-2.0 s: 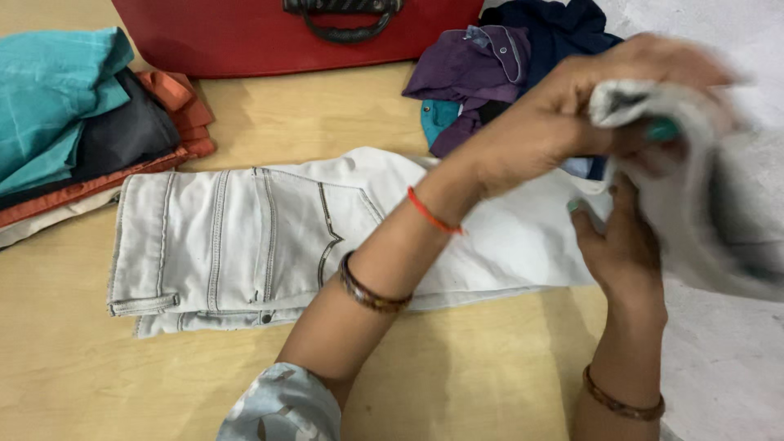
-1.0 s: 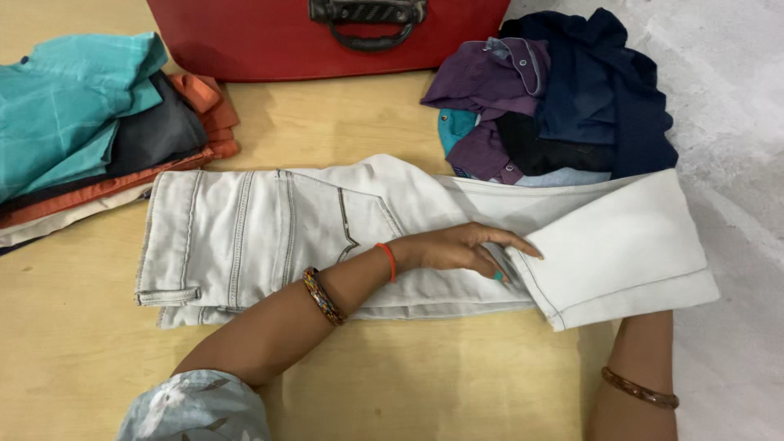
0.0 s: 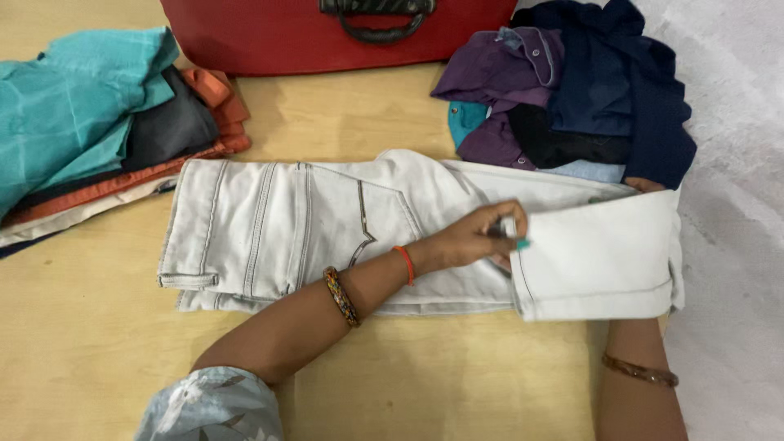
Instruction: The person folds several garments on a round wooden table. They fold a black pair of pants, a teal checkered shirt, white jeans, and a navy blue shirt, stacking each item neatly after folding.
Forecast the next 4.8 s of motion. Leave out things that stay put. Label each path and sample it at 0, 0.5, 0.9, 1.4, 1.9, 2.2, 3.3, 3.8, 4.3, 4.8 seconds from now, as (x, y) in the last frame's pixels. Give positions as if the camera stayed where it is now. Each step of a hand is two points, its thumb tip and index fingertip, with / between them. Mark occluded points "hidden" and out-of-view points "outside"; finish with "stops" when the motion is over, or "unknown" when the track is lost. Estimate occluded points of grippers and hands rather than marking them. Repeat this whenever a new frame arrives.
white jeans: (398, 227) (392, 225) (397, 230) (394, 230) (400, 226) (398, 224) (385, 215) (402, 220) (411, 227) (409, 227)
left hand: (520, 243)/(526, 231) (457, 197)/(479, 184) (464, 209)/(478, 183) (513, 265)/(531, 239) (524, 222)/(538, 208) (491, 182)/(497, 182) (503, 172)/(515, 137) (545, 188)/(573, 158) (515, 209)/(534, 179) (507, 194)/(509, 173)
right hand: (607, 201)/(618, 191) (574, 262)/(565, 259) (705, 227)/(713, 215) (678, 259)/(679, 285) (637, 225)/(659, 211) (596, 236)/(592, 229) (601, 285)/(564, 267) (602, 202)/(623, 188) (605, 206)/(616, 198) (630, 274)/(592, 255)

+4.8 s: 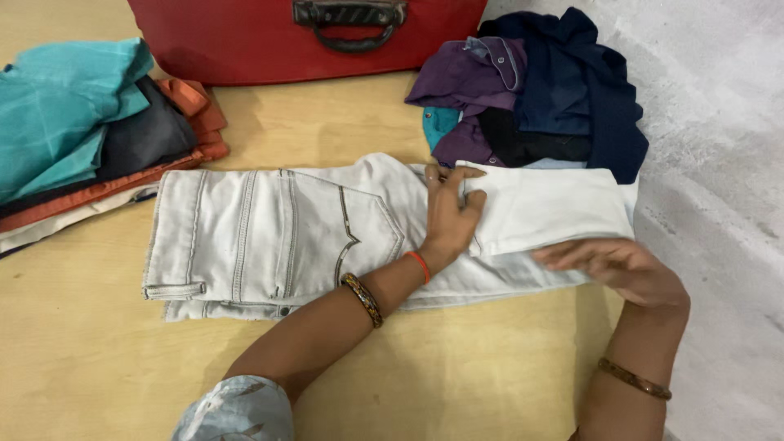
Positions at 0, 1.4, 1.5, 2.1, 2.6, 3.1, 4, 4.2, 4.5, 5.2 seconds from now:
white jeans: (386, 230) (425, 233) (427, 231) (330, 235) (330, 232) (338, 235) (355, 225) (361, 225) (366, 216) (25, 100)
left hand: (479, 197)/(479, 177) (489, 259)/(479, 221) (494, 259)/(480, 230) (264, 125)/(311, 141) (243, 208)/(223, 153) (292, 246)/(272, 179) (255, 239)/(198, 164) (255, 229)/(205, 164) (250, 217)/(210, 151) outside
right hand: (592, 267)/(557, 251) (665, 207)/(649, 185) (641, 203)/(627, 170) (320, 191)/(320, 150) (366, 240)/(386, 179) (370, 256)/(407, 185) (424, 251)/(436, 209) (429, 250)/(436, 208) (429, 243)/(433, 199) (161, 110)/(159, 28)

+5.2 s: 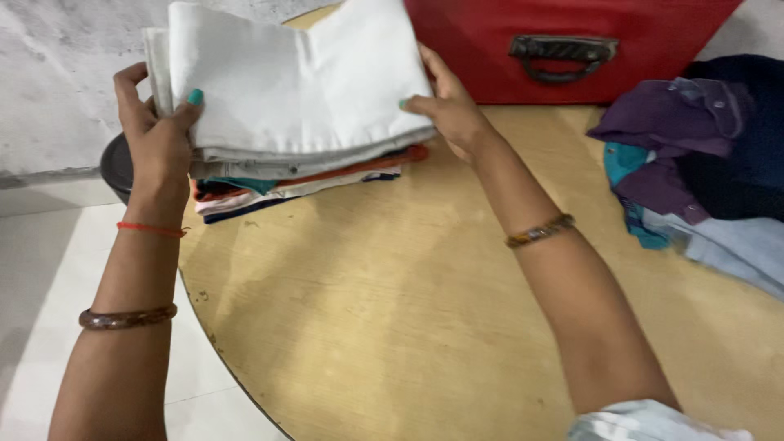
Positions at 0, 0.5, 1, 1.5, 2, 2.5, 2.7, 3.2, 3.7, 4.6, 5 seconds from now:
white jeans: (294, 92) (271, 111) (263, 98) stops
navy blue track pants: (750, 80) (750, 80) (750, 80) outside outside outside outside (686, 191) (646, 216) (595, 199) (603, 239)
left hand: (199, 99)/(155, 65) (189, 128)/(148, 101) (545, 177)/(558, 152) (771, 192)/(772, 151) (761, 152)/(738, 132) (614, 246)/(653, 263) (598, 331)/(624, 363) (603, 231)/(628, 183) (555, 249)/(584, 248) (549, 189)/(568, 170) (596, 259)/(612, 222)
right hand: (401, 108)/(411, 44) (369, 116)/(381, 76) (547, 188)/(550, 155) outside (728, 247)/(739, 207) outside/(768, 211) (719, 223)/(732, 196) (612, 309)/(589, 291) (669, 199)/(674, 178) (631, 250)/(626, 238) (640, 258)/(674, 215)

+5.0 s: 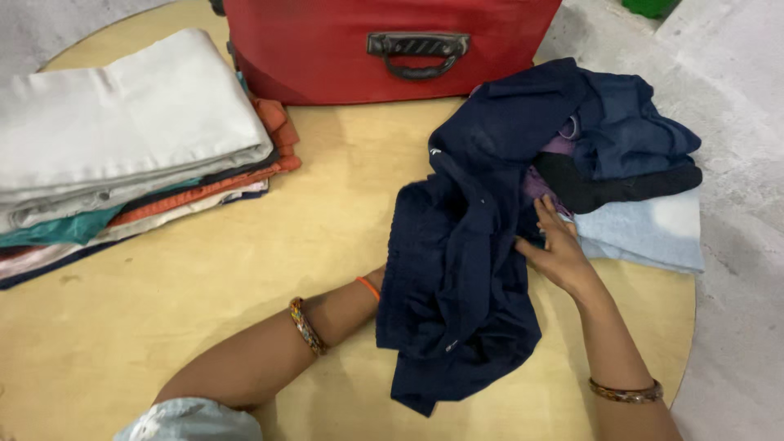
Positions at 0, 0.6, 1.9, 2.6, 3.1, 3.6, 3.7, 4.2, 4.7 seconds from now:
navy blue track pants: (466, 239) (449, 236) (381, 306) (320, 251) (313, 294) (334, 304) (366, 305) (416, 296) (410, 292)
left hand: (472, 253)/(480, 216) (367, 226)/(383, 204) (313, 233)/(307, 221) (147, 150)/(145, 149) (132, 145)/(134, 134) (142, 147)/(128, 144) (159, 155)/(153, 148) (217, 183)/(208, 173) (182, 189)/(178, 171)
right hand: (516, 241)/(538, 197) (399, 347)/(393, 306) (381, 225)/(371, 225) (420, 201)/(416, 179) (547, 296)/(534, 292) (497, 322)/(495, 285) (572, 296)/(577, 278) (502, 268)/(485, 242) (499, 251)/(510, 252)

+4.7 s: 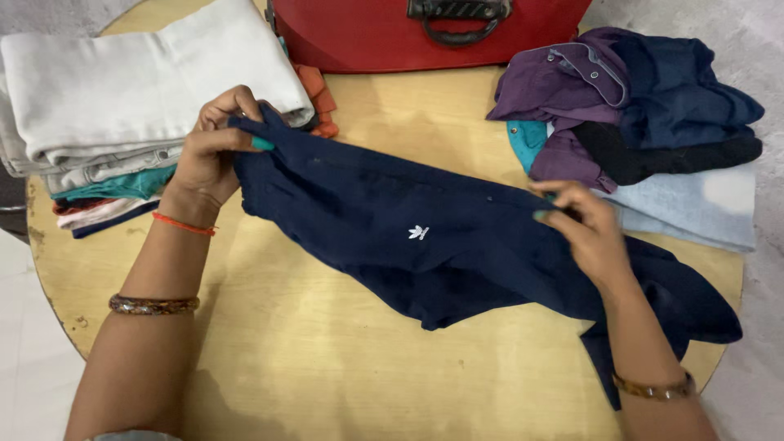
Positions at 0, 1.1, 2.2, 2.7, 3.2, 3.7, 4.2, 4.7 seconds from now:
navy blue track pants: (472, 239) (502, 161) (412, 240) (398, 217) (403, 213) (398, 215) (402, 211) (399, 218)
left hand: (250, 146)/(249, 129) (272, 101)/(271, 74) (444, 216)/(438, 182) (390, 210)/(391, 171) (377, 209)/(381, 169) (366, 208)/(371, 166) stops
right hand: (543, 221)/(555, 222) (657, 112)/(664, 87) (612, 287)/(628, 270) (550, 250)/(570, 263) (720, 264)/(735, 258) (731, 259)/(734, 235) (664, 205)/(681, 183) (649, 269)/(673, 263)

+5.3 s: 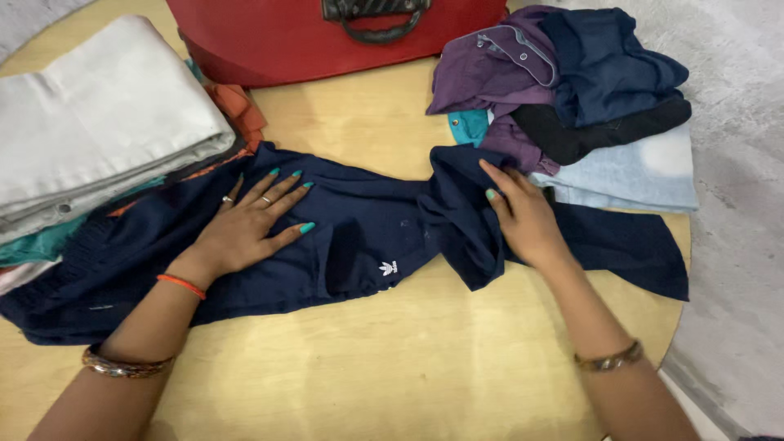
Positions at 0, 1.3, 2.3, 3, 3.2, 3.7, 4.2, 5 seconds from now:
navy blue track pants: (343, 233) (348, 228) (353, 234) (363, 242) (365, 244) (368, 252) (362, 253) (321, 249)
left hand: (304, 233)/(304, 186) (301, 232)/(305, 185) (444, 274)/(460, 250) (439, 293)/(462, 258) (440, 289)/(454, 269) (456, 330)/(465, 315) (467, 326)/(492, 311) (375, 177)/(408, 200)
right hand: (493, 196)/(485, 163) (647, 223)/(663, 229) (497, 269)/(498, 251) (635, 212)/(658, 193) (627, 199)/(640, 181) (697, 275)/(721, 273) (670, 227)/(679, 228) (470, 232)/(452, 200)

